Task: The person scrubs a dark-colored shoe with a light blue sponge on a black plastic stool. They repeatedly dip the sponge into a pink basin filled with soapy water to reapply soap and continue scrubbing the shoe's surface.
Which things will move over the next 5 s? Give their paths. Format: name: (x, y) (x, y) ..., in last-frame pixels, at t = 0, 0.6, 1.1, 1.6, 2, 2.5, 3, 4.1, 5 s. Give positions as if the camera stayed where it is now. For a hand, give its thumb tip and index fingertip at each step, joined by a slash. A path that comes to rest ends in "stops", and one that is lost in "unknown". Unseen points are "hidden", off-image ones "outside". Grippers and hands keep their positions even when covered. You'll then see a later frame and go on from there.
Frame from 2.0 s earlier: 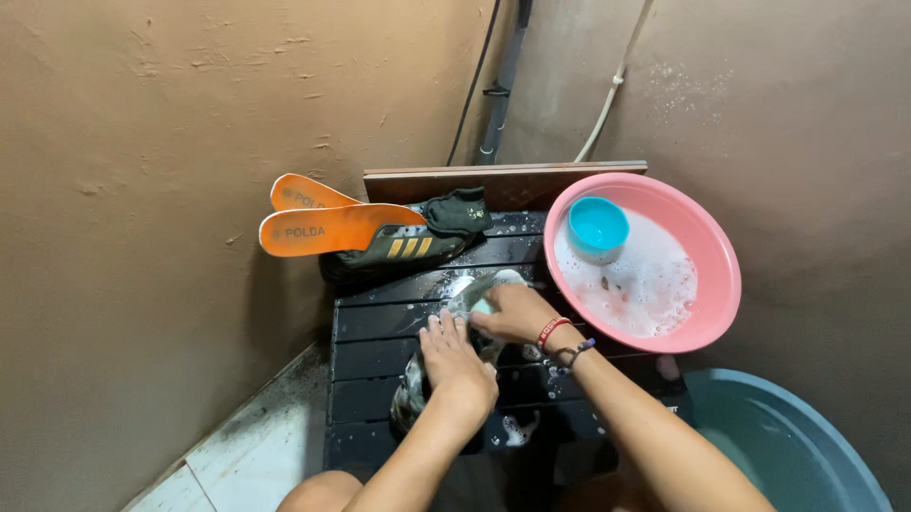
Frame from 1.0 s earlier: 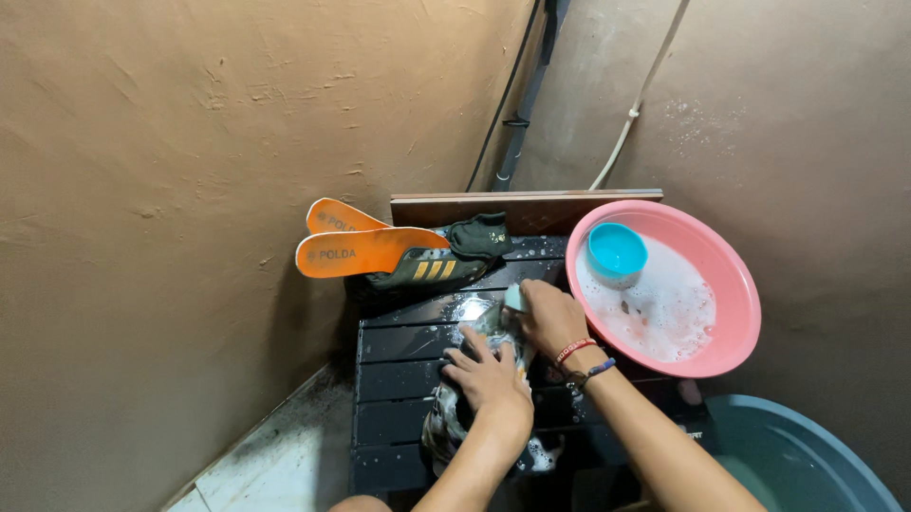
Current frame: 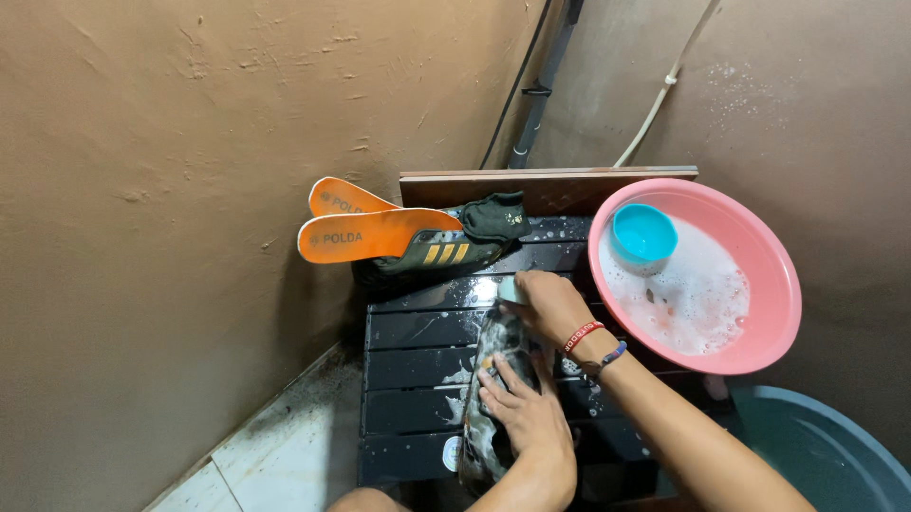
light blue scrubbing sponge: (510, 290) (489, 345) (510, 281) (489, 308) (502, 337) (513, 317) (522, 282) (506, 296) (507, 363)
left hand: (562, 423)/(536, 355) (558, 422)/(514, 390) (525, 405)/(505, 374) (547, 415)/(506, 388) (533, 406)/(533, 363) (533, 399)/(537, 358) (541, 392)/(538, 370) (527, 404)/(505, 374) (549, 435)/(513, 404)
right hand: (502, 307)/(527, 303) (481, 374)/(493, 349) (520, 289)/(517, 294) (506, 325)/(501, 319) (496, 365)/(513, 345) (505, 343)/(525, 329) (528, 299)/(538, 299) (517, 317)/(518, 308) (502, 391)/(523, 367)

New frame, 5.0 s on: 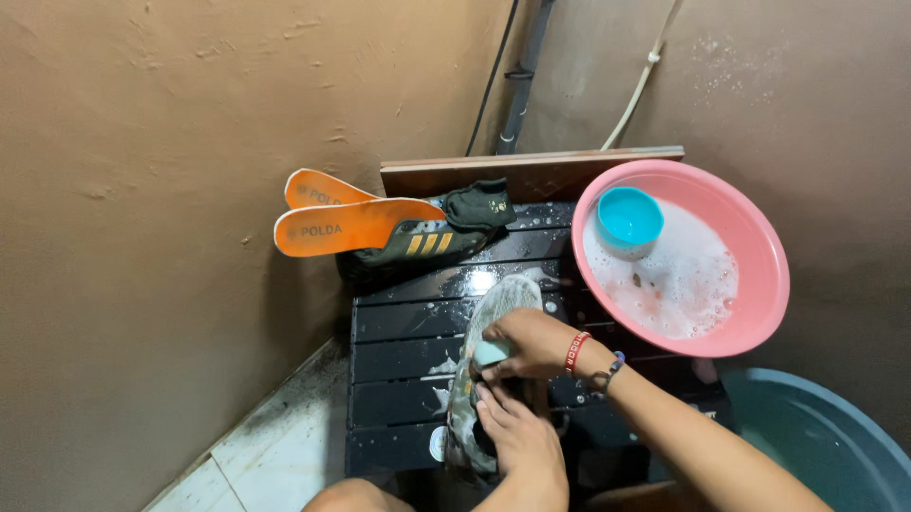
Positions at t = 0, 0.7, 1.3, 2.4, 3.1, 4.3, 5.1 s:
light blue scrubbing sponge: (492, 351) (492, 323) (487, 361) (486, 367) (483, 361) (496, 340) (514, 328)
left hand: (541, 422)/(505, 392) (530, 433)/(538, 403) (533, 450)/(536, 398) (519, 431)/(504, 407) (524, 430)/(504, 410) (510, 432)/(503, 398) (473, 376)/(455, 375)
right hand: (488, 380)/(509, 355) (480, 347)/(510, 335) (493, 383)/(507, 367) (483, 395)/(507, 368) (484, 393)/(502, 364) (486, 358)/(495, 348) (501, 339)/(513, 336)

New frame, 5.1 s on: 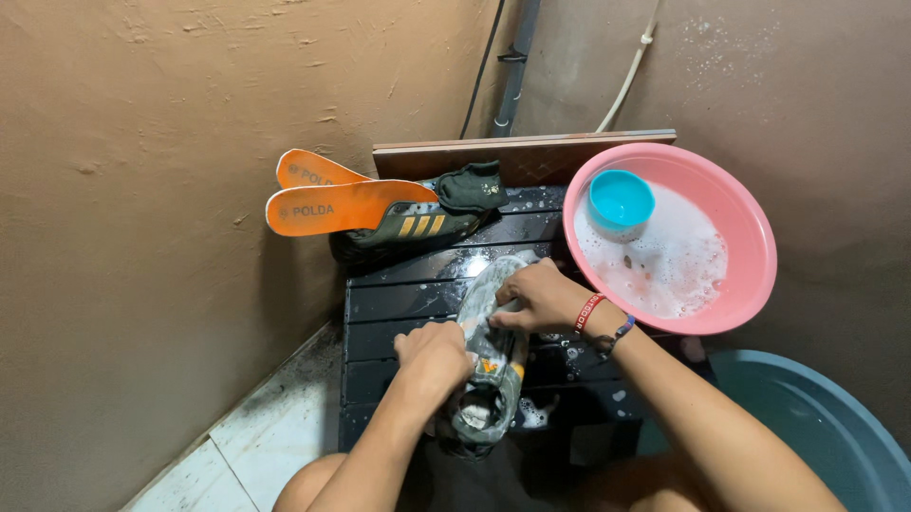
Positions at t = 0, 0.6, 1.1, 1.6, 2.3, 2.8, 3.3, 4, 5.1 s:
dark green sneaker with yellow stripes: (490, 356) (482, 358) (485, 354) (486, 360) (484, 374) (487, 363) (482, 373) (482, 365) (481, 364)
light blue scrubbing sponge: (507, 307) (509, 309) (510, 310) (493, 354) (476, 352) (486, 316) (475, 342) (476, 322) (472, 308)
left hand: (467, 354)/(449, 353) (465, 288)/(466, 304) (471, 352)/(450, 347) (459, 352)/(458, 349) (452, 370)/(457, 365) (449, 368)/(452, 361) (452, 374)/(451, 363) (453, 377)/(452, 366) (450, 381)/(447, 369)
right hand: (494, 317)/(506, 315) (485, 346)/(509, 308) (495, 318)/(516, 316) (489, 376)/(498, 362) (466, 365)/(473, 356) (468, 328)/(488, 317) (466, 358)/(478, 345) (466, 330)/(484, 326) (462, 311)/(482, 319)

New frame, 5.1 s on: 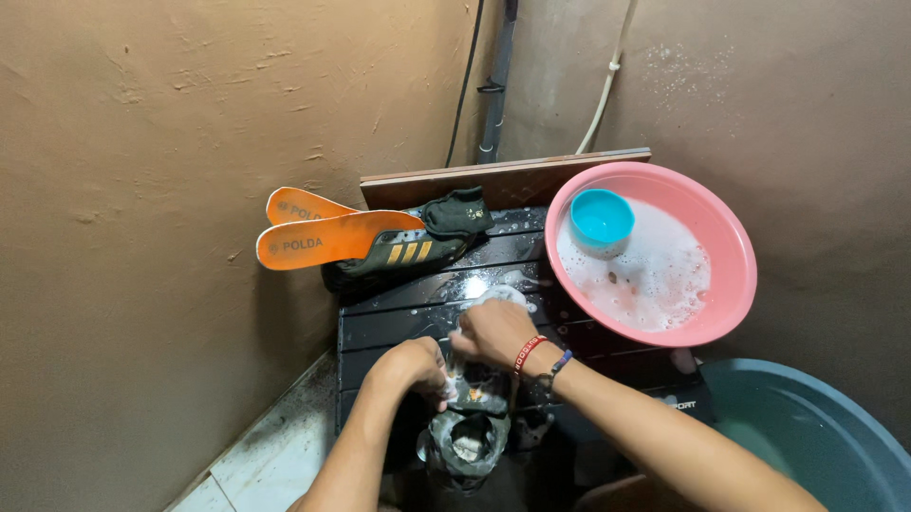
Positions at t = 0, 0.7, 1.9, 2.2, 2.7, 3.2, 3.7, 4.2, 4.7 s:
dark green sneaker with yellow stripes: (475, 387) (475, 385) (474, 384) (481, 377) (477, 356) (480, 308) (489, 296) (477, 293) (481, 299)
light blue scrubbing sponge: (463, 331) hidden (490, 343) (512, 285) (534, 253) (539, 261) (541, 258) (520, 264) (525, 262)
left hand: (445, 405)/(443, 394) (445, 409)/(446, 398) (437, 403)/(438, 390) (464, 326)/(448, 303) (475, 283)/(467, 258) (487, 283)/(456, 248) (483, 273)/(463, 255) (456, 266)/(437, 246) (451, 279)/(442, 252)
right hand: (453, 334)/(473, 342) (450, 320)/(470, 327) (475, 331)/(494, 343) (502, 277)/(519, 293) (527, 246)/(530, 254) (525, 255)/(534, 257) (521, 246)/(540, 257) (513, 251)/(526, 267) (511, 243)/(521, 265)

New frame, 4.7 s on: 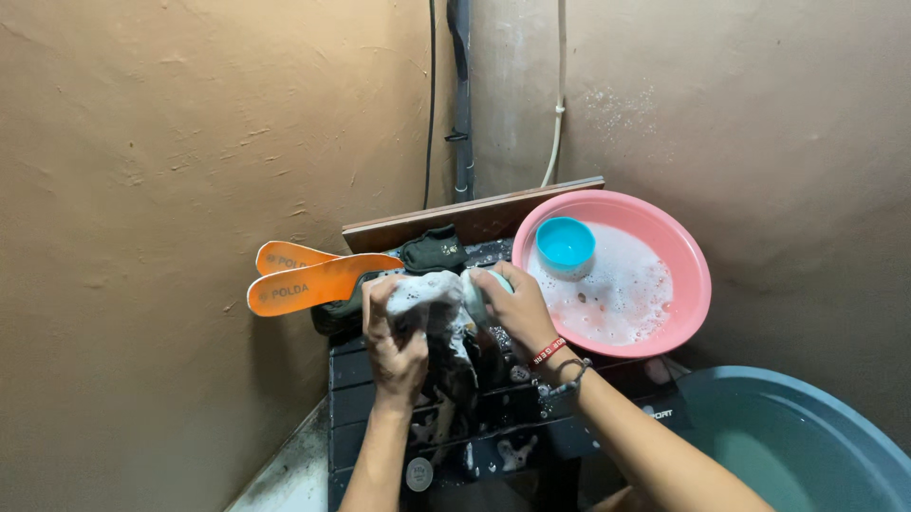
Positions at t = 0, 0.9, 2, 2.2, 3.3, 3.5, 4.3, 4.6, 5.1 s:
dark green sneaker with yellow stripes: (444, 324) (472, 312) (444, 306) (435, 292) (409, 288) (410, 286) (415, 309) (429, 324) (430, 323)
light blue scrubbing sponge: (488, 287) (512, 273) (471, 276) (474, 296) (465, 288) (462, 284) (512, 263) (579, 282) (582, 290)
left hand: (417, 308)/(403, 285) (441, 288)/(434, 248) (435, 281)/(408, 255) (398, 276)/(387, 257) (359, 270)/(341, 270) (358, 271)/(341, 271) (376, 273)/(376, 290) (377, 272)/(385, 288) (364, 283)/(406, 262)
right hand: (474, 272)/(485, 291) (505, 252)/(513, 272) (447, 272)/(465, 259) (455, 291)/(471, 294) (444, 282)/(461, 290) (443, 274)/(463, 281) (500, 247)/(518, 257) (557, 298)/(584, 282) (569, 310)/(588, 293)

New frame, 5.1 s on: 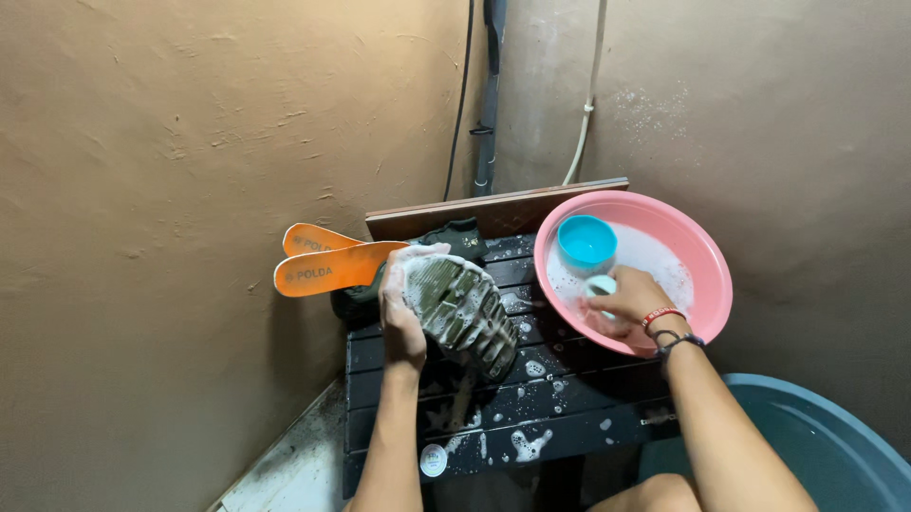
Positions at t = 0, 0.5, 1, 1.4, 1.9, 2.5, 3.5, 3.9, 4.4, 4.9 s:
dark green sneaker with yellow stripes: (458, 310) (469, 314) (478, 304) (466, 302) (449, 288) (453, 295) (473, 311) (476, 318) (478, 330) (476, 317)
light blue scrubbing sponge: (601, 289) (494, 294) (524, 249) (498, 267) (471, 334) (494, 289) (495, 291) (501, 285) (515, 292) (515, 290)
left hand: (397, 267)/(437, 248) (436, 277)/(448, 245) (450, 266)/(468, 244) (421, 251)/(438, 234) (393, 257)/(433, 241) (387, 268)/(426, 248) (442, 269)/(426, 250) (489, 300)/(439, 251) (449, 281)/(423, 260) (447, 274)/(430, 266)
right hand: (587, 308)/(606, 292) (463, 319)/(492, 272) (503, 259)/(532, 238) (479, 280)/(502, 251) (447, 356)/(463, 317) (475, 297)/(497, 285) (480, 288)/(493, 299) (485, 284)/(499, 290) (500, 284)/(517, 296) (498, 286)/(519, 290)

